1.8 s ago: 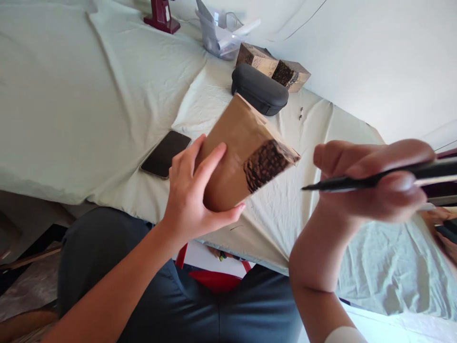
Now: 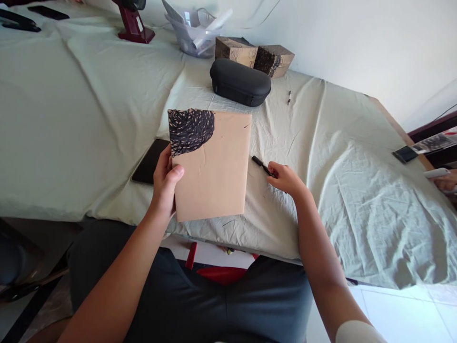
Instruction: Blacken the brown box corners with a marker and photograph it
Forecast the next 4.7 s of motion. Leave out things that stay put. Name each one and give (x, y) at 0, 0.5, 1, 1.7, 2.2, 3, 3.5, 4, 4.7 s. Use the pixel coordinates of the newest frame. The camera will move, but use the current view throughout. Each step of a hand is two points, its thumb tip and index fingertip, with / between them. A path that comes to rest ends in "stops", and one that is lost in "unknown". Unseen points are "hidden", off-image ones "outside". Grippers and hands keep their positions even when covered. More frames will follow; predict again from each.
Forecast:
brown cardboard box with blackened corner: (211, 165) (210, 164) (210, 163) (210, 161) (214, 162) (230, 153) (233, 149) (230, 160) (230, 159)
black marker pen: (268, 171) (264, 166) (262, 166) (259, 164) (261, 160) (273, 182) stops
black smartphone: (148, 163) (148, 163) (148, 163) (148, 163) (148, 163) (148, 163) (153, 152) (159, 152) (173, 152)
left hand: (184, 167)/(182, 149) (185, 167)/(183, 150) (185, 166)/(183, 151) (185, 165)/(184, 149) (186, 167)/(183, 149) (181, 158)/(183, 151) (166, 155)/(137, 150) unknown
right hand: (271, 180)/(275, 175) (259, 168)/(261, 163) (255, 166)/(260, 165) (256, 165)/(257, 165) (258, 162)/(256, 163) (257, 174)/(242, 157) (267, 165)/(243, 161) (259, 175)/(241, 169) (258, 181)/(248, 166)

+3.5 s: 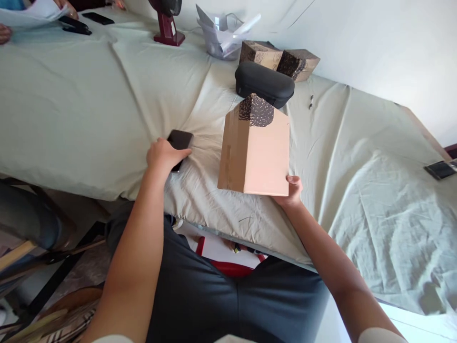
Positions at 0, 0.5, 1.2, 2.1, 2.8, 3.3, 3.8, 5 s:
brown cardboard box with blackened corner: (256, 148) (251, 159) (252, 158) (258, 149) (258, 150) (245, 149) (260, 151) (262, 155)
black smartphone: (179, 146) (185, 146) (201, 145) (190, 152) (196, 156) stops
right hand: (290, 166)/(263, 161) (280, 175)/(260, 169) (279, 181)/(269, 166) (283, 177)/(272, 159) unknown

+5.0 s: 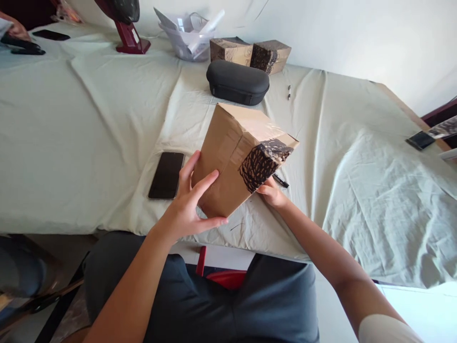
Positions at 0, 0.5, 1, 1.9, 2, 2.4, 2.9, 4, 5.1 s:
brown cardboard box with blackened corner: (241, 158) (242, 159) (245, 160) (249, 161) (251, 162) (241, 155) (205, 161) hidden (211, 146)
black marker pen: (281, 181) (281, 181) (281, 181) (281, 181) (281, 181) (274, 173) (267, 164) (347, 140) (315, 148)
left hand: (225, 215)/(216, 172) (219, 205)/(200, 169) unknown
right hand: (253, 189)/(247, 173) (251, 201)/(244, 177) unknown

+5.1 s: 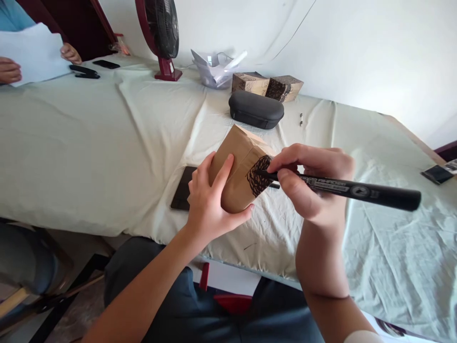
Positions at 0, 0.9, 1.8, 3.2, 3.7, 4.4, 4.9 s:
brown cardboard box with blackened corner: (239, 169) (242, 168) (234, 166) (237, 172) (254, 177) stops
black marker pen: (343, 188) (351, 179) (302, 181) (275, 186) (294, 196) stops
black smartphone: (182, 189) (182, 189) (182, 189) (182, 189) (182, 189) (187, 170) (206, 183)
left hand: (245, 203)/(233, 156) (248, 204)/(236, 156) (227, 185)/(198, 144) (221, 183)/(209, 151) (232, 190)/(226, 158) (199, 167)/(185, 152) (221, 182)/(204, 150)
right hand: (274, 173)/(276, 184) (276, 179)/(286, 198) (302, 183)/(307, 173) (273, 188)/(269, 185) (268, 216)/(259, 183) (268, 210)/(266, 180) (268, 209)/(263, 183)

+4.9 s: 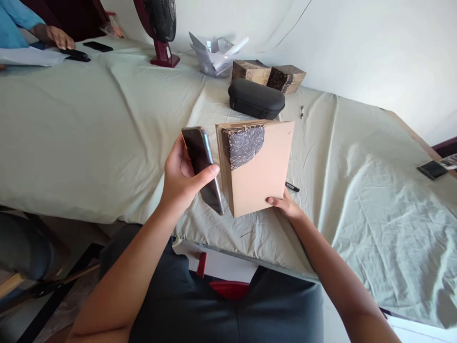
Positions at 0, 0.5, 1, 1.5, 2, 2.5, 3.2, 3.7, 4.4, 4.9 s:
brown cardboard box with blackened corner: (256, 166) (256, 166) (258, 162) (259, 159) (268, 163) (253, 151) (271, 181) (272, 182) (252, 164) (240, 155)
black marker pen: (291, 187) (291, 187) (291, 187) (291, 187) (291, 187) (291, 187) hidden hidden hidden (279, 178)
black smartphone: (203, 169) (197, 171) (194, 172) (186, 177) stops
right hand: (266, 199)/(262, 174) (266, 199)/(262, 175) (269, 195)/(264, 175) (275, 190)/(267, 170) (290, 192)/(276, 170) (272, 199)/(269, 179) unknown

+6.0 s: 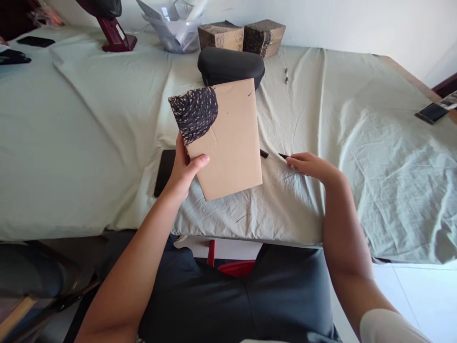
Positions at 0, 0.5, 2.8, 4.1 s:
black marker pen: (287, 157) (318, 131) hidden (293, 152)
right hand: (282, 162)/(289, 170) (331, 129)/(304, 135) unknown

